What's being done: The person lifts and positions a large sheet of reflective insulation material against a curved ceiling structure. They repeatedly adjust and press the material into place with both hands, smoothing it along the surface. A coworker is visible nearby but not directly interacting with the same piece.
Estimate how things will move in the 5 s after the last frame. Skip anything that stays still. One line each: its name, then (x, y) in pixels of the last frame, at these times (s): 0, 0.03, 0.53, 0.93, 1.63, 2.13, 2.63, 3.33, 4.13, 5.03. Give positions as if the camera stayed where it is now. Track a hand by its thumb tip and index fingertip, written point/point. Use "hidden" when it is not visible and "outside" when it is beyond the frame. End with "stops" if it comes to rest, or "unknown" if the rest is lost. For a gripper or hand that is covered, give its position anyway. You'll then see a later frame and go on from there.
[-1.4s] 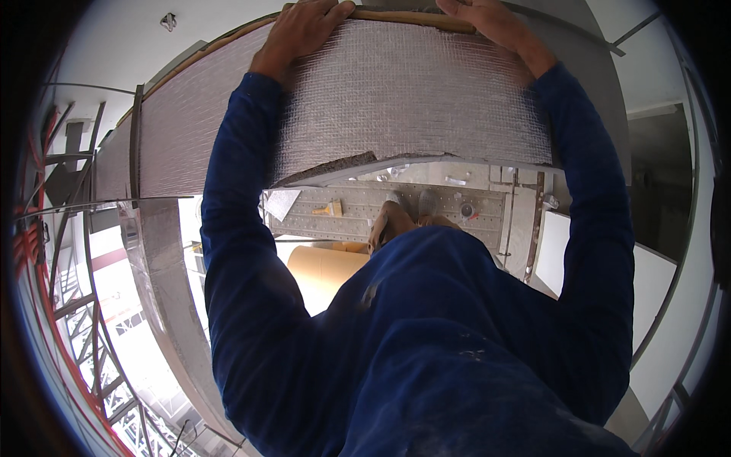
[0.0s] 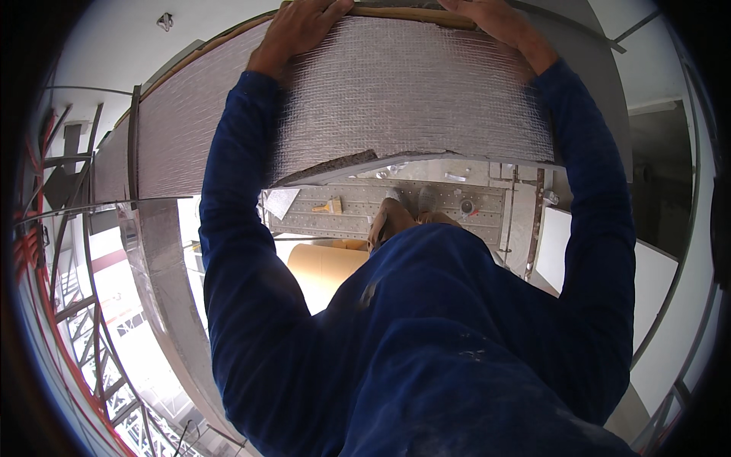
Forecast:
silver foil-faced insulation sheet: (360, 89) (359, 89) (340, 96) (345, 92) (356, 89) (338, 98) (328, 95) (330, 98) (327, 95) (342, 90)
left hand: outside/(331, 10) outside/(331, 10) (364, 6)/(350, 7) (367, 3)/(352, 8) (369, 2)/(351, 7) (351, 1)/outside outside outside (309, 0)/outside (299, 2)/(301, 5)
right hand: outside/(454, 10) outside/(454, 10) outside/(464, 5) outside/(471, 5) outside outside/(464, 2) outside outside (468, 8)/(465, 2) (452, 12)/(451, 9)

